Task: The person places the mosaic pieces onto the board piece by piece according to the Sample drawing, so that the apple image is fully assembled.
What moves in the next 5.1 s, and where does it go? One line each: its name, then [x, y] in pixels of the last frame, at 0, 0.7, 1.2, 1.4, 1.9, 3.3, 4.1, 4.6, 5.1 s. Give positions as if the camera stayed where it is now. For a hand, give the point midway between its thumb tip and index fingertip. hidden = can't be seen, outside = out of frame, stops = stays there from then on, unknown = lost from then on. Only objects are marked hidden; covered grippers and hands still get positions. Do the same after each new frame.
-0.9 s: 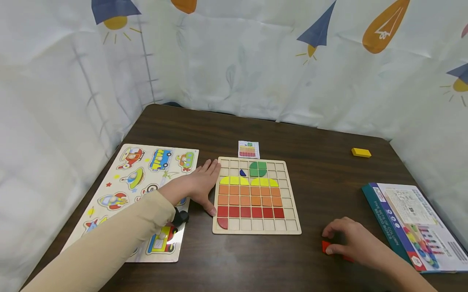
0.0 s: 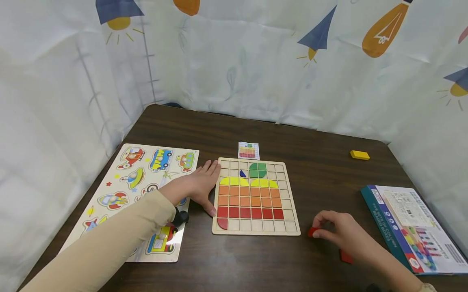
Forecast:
red square mosaic tile: [313, 233] [235, 222] stops
red square mosaic tile: [346, 257] hidden hidden hidden hidden [336, 243] [246, 219] [246, 224] [246, 225]
right hand: [306, 235] [229, 226] [225, 225] [225, 224] [268, 220] [330, 245] [240, 224] [238, 225] [253, 221]

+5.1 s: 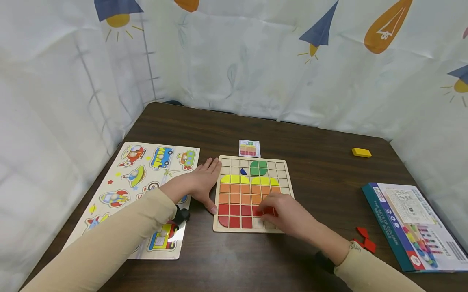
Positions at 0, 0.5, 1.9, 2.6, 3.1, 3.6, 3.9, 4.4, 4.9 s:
red square mosaic tile: [369, 245] hidden [371, 243] [357, 227] [281, 217] [259, 223] stops
right hand: [254, 219] [316, 217] [361, 244] [348, 231] [277, 218] [252, 224] [251, 224] [268, 219] [330, 219]

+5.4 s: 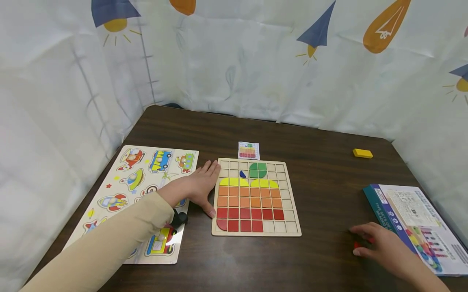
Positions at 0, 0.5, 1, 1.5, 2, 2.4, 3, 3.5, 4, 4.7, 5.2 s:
red square mosaic tile: [358, 247] [356, 242] [328, 224] [277, 221] [270, 227] stops
red quarter-circle mosaic tile: [368, 238] [368, 238] [368, 238] [368, 238] [368, 238] [368, 238] [368, 238] [369, 239] [370, 240] [331, 224] [293, 220]
right hand: [346, 242] [348, 246] [322, 227] [272, 224] [264, 228] [263, 228] [303, 224] [347, 233] [361, 244] [323, 229] [286, 225]

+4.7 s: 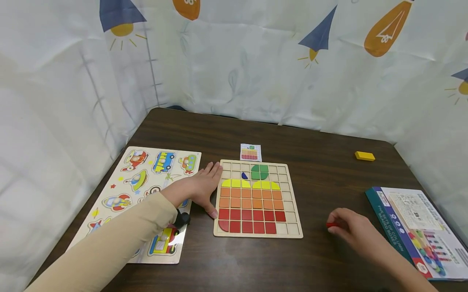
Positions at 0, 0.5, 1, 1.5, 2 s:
red quarter-circle mosaic tile: [333, 225] [294, 222] [282, 228] stops
right hand: [324, 231] [287, 226] [276, 230] [273, 229] unknown

